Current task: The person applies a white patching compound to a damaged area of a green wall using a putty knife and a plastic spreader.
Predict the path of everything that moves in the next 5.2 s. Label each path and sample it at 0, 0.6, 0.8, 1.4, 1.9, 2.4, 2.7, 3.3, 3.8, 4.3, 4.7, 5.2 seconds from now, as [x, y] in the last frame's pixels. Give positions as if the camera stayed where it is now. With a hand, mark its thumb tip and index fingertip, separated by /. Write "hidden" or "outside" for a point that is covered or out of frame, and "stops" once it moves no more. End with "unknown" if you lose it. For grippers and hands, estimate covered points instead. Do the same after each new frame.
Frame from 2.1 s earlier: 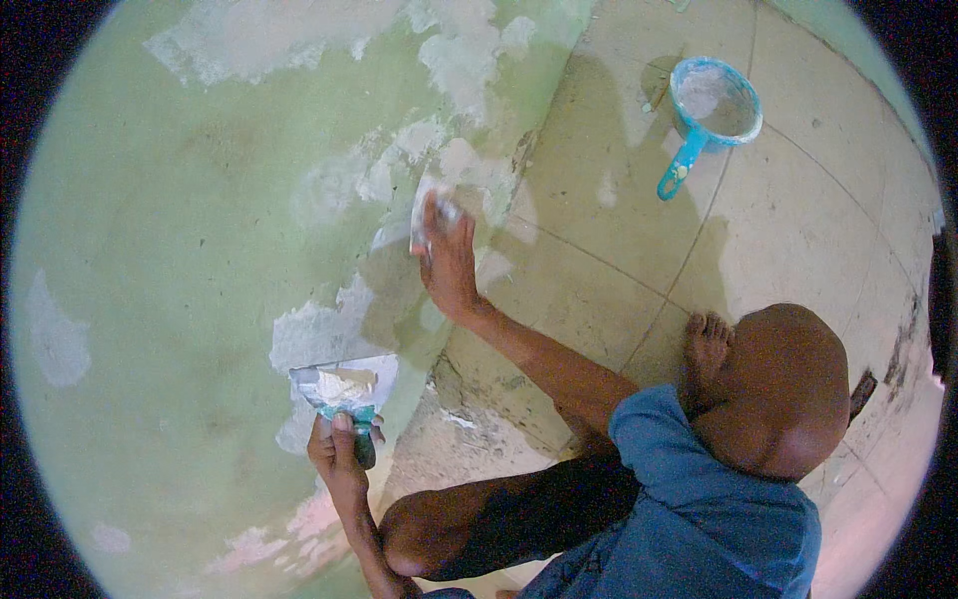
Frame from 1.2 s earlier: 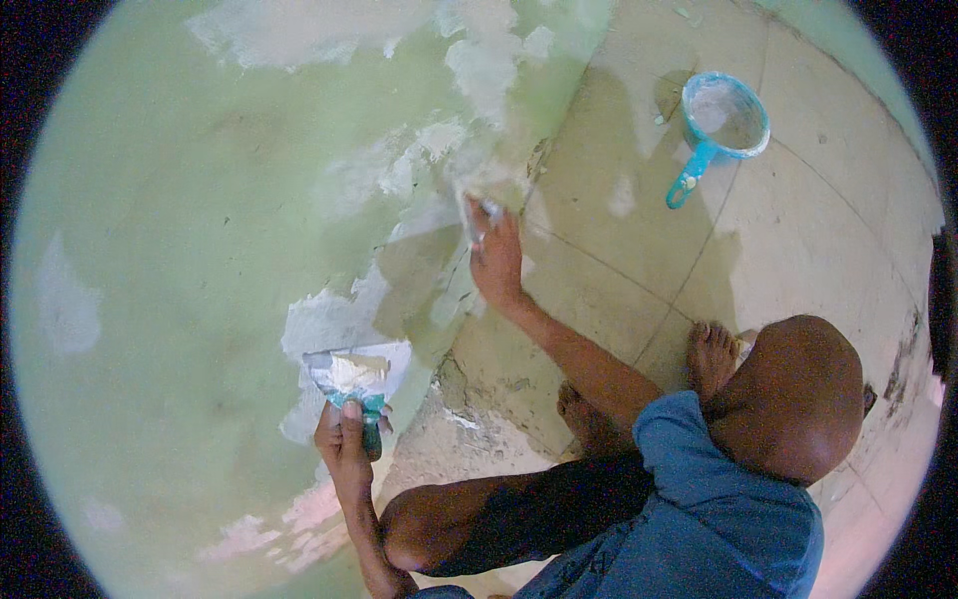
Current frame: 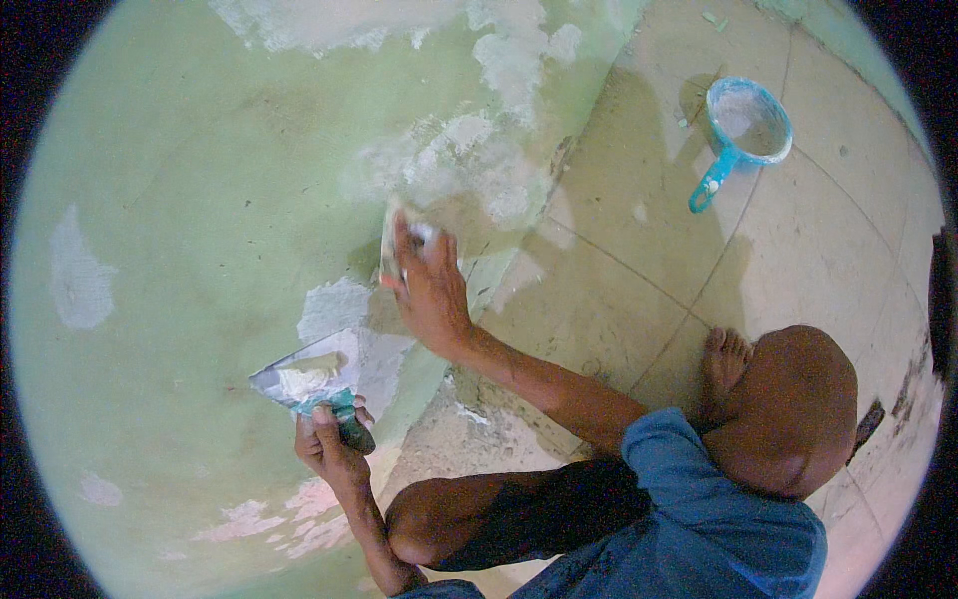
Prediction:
putty knife with teal handle: [317, 388] [326, 386] [383, 361] [363, 354] [337, 370] [331, 361] [333, 358] [335, 366] [337, 367] [341, 363] [342, 369] [366, 368]
flat plastic spreader with orange edge: [400, 241] [436, 294] [482, 246] [430, 338] [599, 180] [559, 150] [525, 162] [557, 143] [546, 166] [555, 183] [504, 183] [573, 191]
left hand: [319, 409]/[336, 396] [330, 406]/[347, 399] [365, 383]/[384, 385] [356, 383]/[371, 382] [333, 387]/[352, 385] [327, 386]/[344, 382] [330, 385]/[346, 376] [331, 388]/[348, 386] [331, 388]/[346, 381] [334, 385]/[350, 379] [337, 389]/[352, 384] [357, 387]/[371, 384]
right hand: [403, 277]/[403, 221] [448, 309]/[436, 273] [485, 271]/[479, 265] [461, 346]/[420, 332] [594, 186]/[594, 186] [559, 164]/[564, 163] [515, 179]/[529, 151] [551, 157]/[555, 155] [530, 190]/[544, 175] [541, 203]/[546, 190] [507, 203]/[515, 172] [575, 199]/[576, 196]

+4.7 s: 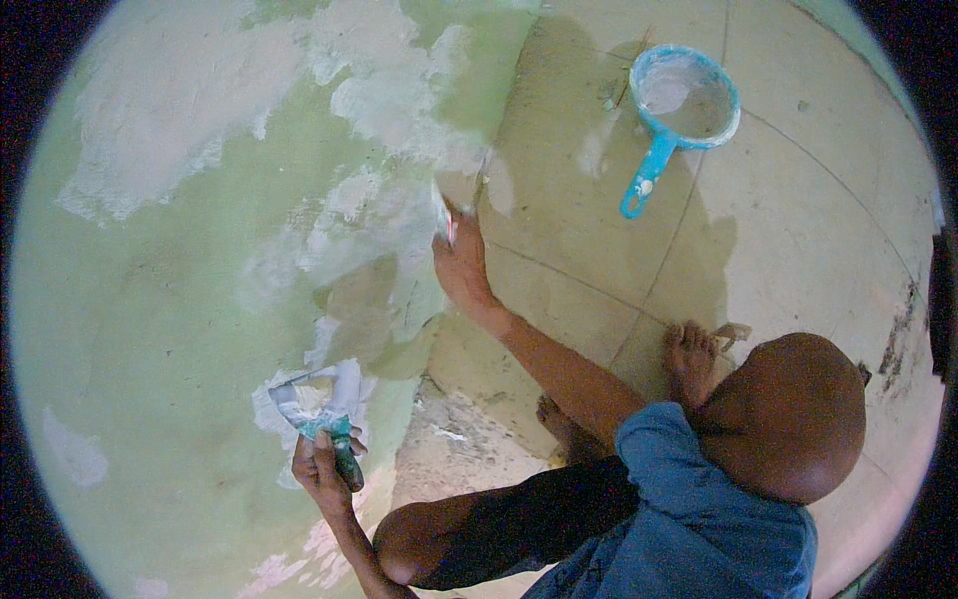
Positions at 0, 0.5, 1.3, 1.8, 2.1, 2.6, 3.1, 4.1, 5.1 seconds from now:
putty knife with teal handle: [322, 415] [343, 410] [375, 397] [381, 385] [389, 386] [374, 394] [372, 405] stops
flat plastic spreader with orange edge: [445, 211] [516, 205] [381, 327] [424, 245] [387, 328] [434, 242] [524, 165] [472, 162] [513, 162]
left hand: [321, 434]/[333, 426] [338, 429]/[350, 423] [359, 401]/[377, 397] [363, 397]/[377, 396] [372, 396]/[386, 396] [354, 409]/[366, 399] [358, 418]/[363, 421] stops
right hand: [450, 230]/[454, 199] [518, 212]/[519, 209] [397, 329]/[394, 328] [456, 244]/[435, 258] [422, 329]/[404, 338] [460, 236]/[440, 242] [527, 170]/[533, 175] [454, 177]/[473, 161] [517, 161]/[522, 168]

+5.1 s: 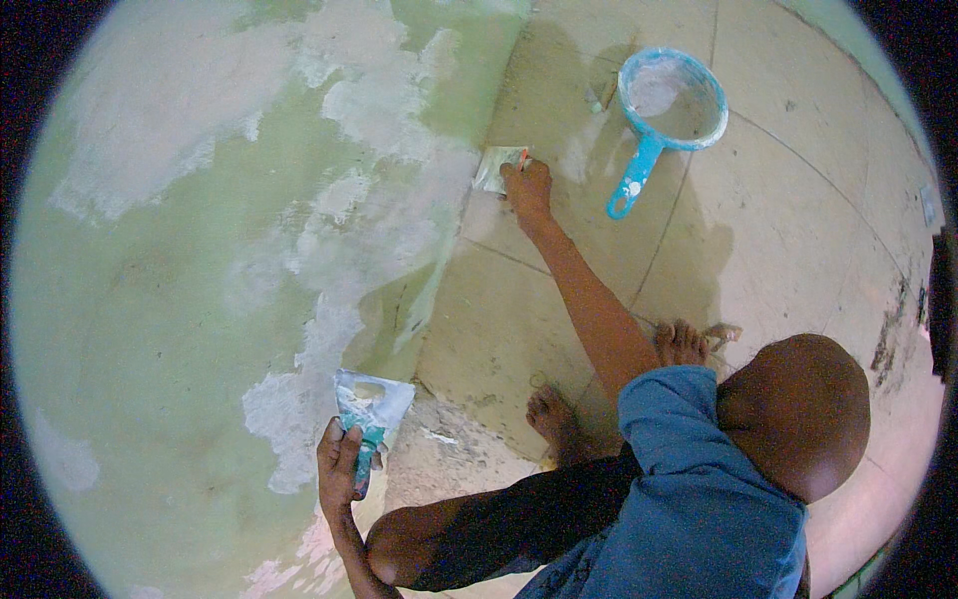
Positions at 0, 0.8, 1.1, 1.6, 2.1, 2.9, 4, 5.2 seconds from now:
flat plastic spreader with orange edge: [500, 168] [495, 163] [464, 166] [511, 171] [508, 156] [510, 154] [512, 166] [429, 164]
right hand: [504, 167]/[510, 173] [494, 161]/[497, 172] [478, 170]/[484, 179] [515, 176]/[519, 179] [509, 173]/[512, 149] [514, 172]/[511, 150] [513, 186]/[520, 163] [427, 199]/[423, 150]

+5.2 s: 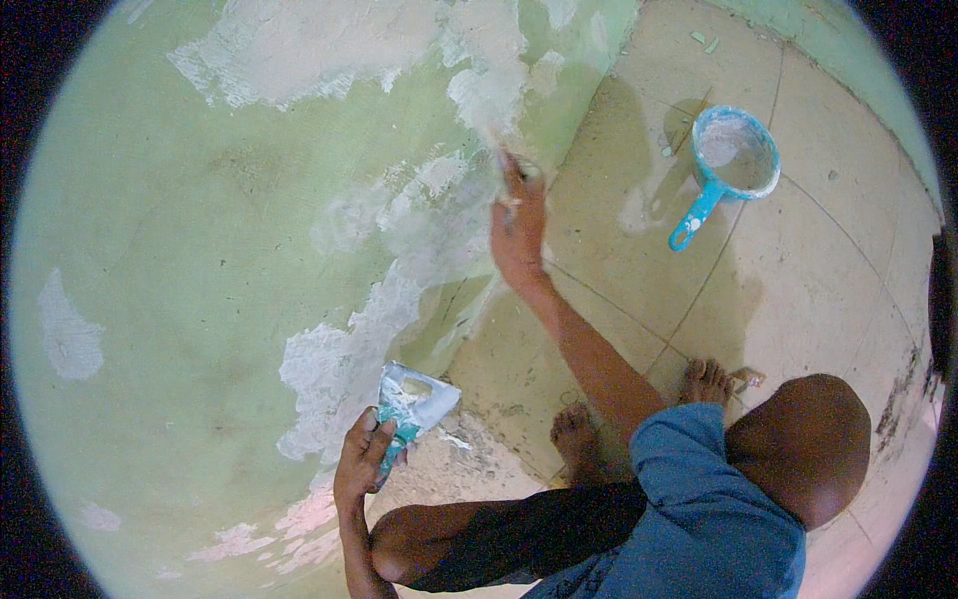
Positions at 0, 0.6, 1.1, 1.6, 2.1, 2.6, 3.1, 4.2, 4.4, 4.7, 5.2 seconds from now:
flat plastic spreader with orange edge: [504, 169] [489, 188] [447, 205] [435, 255] [428, 260] [449, 268] [404, 274] [451, 197] [455, 181] [480, 226] [412, 272]
right hand: [495, 203]/[502, 155] [476, 218]/[486, 169] [460, 229]/[453, 172] [446, 286]/[435, 232] [440, 281]/[430, 225] [449, 282]/[446, 233] [420, 290]/[401, 235] [459, 227]/[438, 185] [467, 204]/[441, 173] [487, 243]/[475, 209] [432, 293]/[405, 249]

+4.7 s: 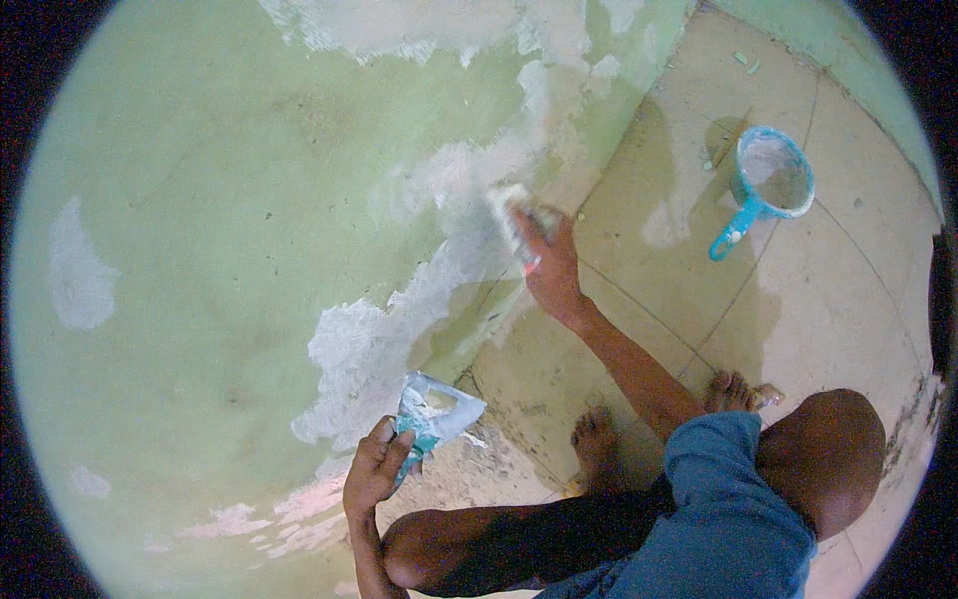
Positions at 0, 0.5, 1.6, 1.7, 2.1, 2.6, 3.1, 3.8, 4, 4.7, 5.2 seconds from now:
flat plastic spreader with orange edge: [518, 223] [443, 268] [557, 249] [570, 240] [629, 191] [595, 205] [567, 224] [586, 171] [603, 143] [599, 157] [548, 280]
right hand: [523, 242]/[515, 205] [462, 292]/[438, 242] [551, 272]/[549, 249] [564, 265]/[566, 247] [628, 202]/[632, 203] [611, 205]/[610, 206] [585, 217]/[575, 218] [587, 164]/[589, 163] [602, 142]/[604, 140] [605, 182]/[607, 153] [551, 290]/[551, 282]

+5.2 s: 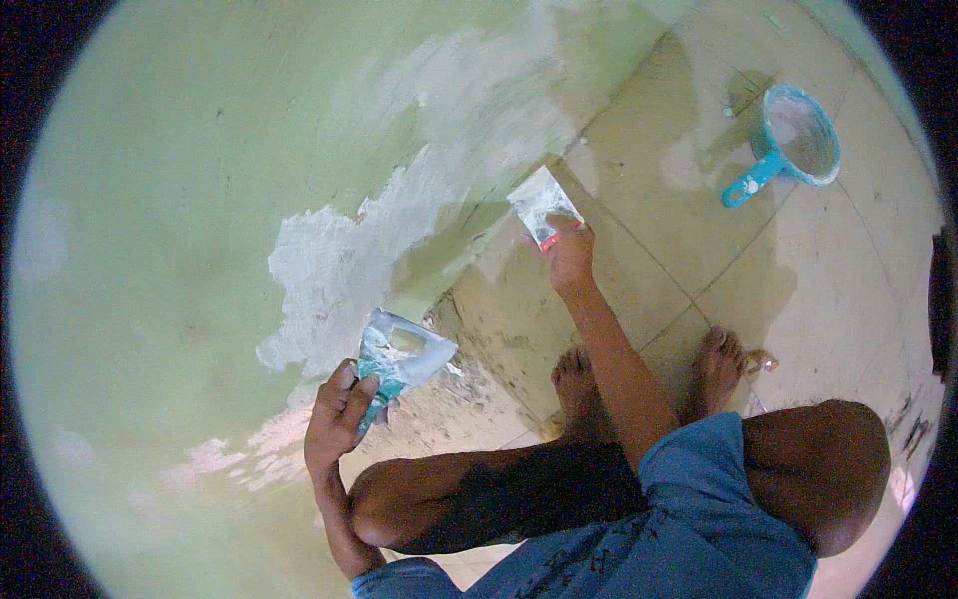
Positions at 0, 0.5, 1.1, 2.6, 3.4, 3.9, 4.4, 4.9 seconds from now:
putty knife with teal handle: [394, 361] [370, 374] [336, 407] [346, 398] [349, 397] [342, 401] [350, 404] [349, 405]
flat plastic spreader with orange edge: [545, 207] [504, 234] [479, 245] [469, 234] [498, 256] [440, 292] [493, 247] [478, 253]
left hand: [370, 380]/[374, 388] [353, 401]/[356, 405] [320, 429]/[325, 429] [331, 414]/[335, 415] [332, 413]/[338, 417] [329, 420]/[334, 422] stops
right hand: [547, 217]/[548, 209] [499, 246]/[503, 242] [468, 266]/[483, 235] [458, 250]/[469, 215] [495, 274]/[495, 268] [434, 314]/[447, 279] [479, 247]/[481, 249] [466, 273]/[477, 253]

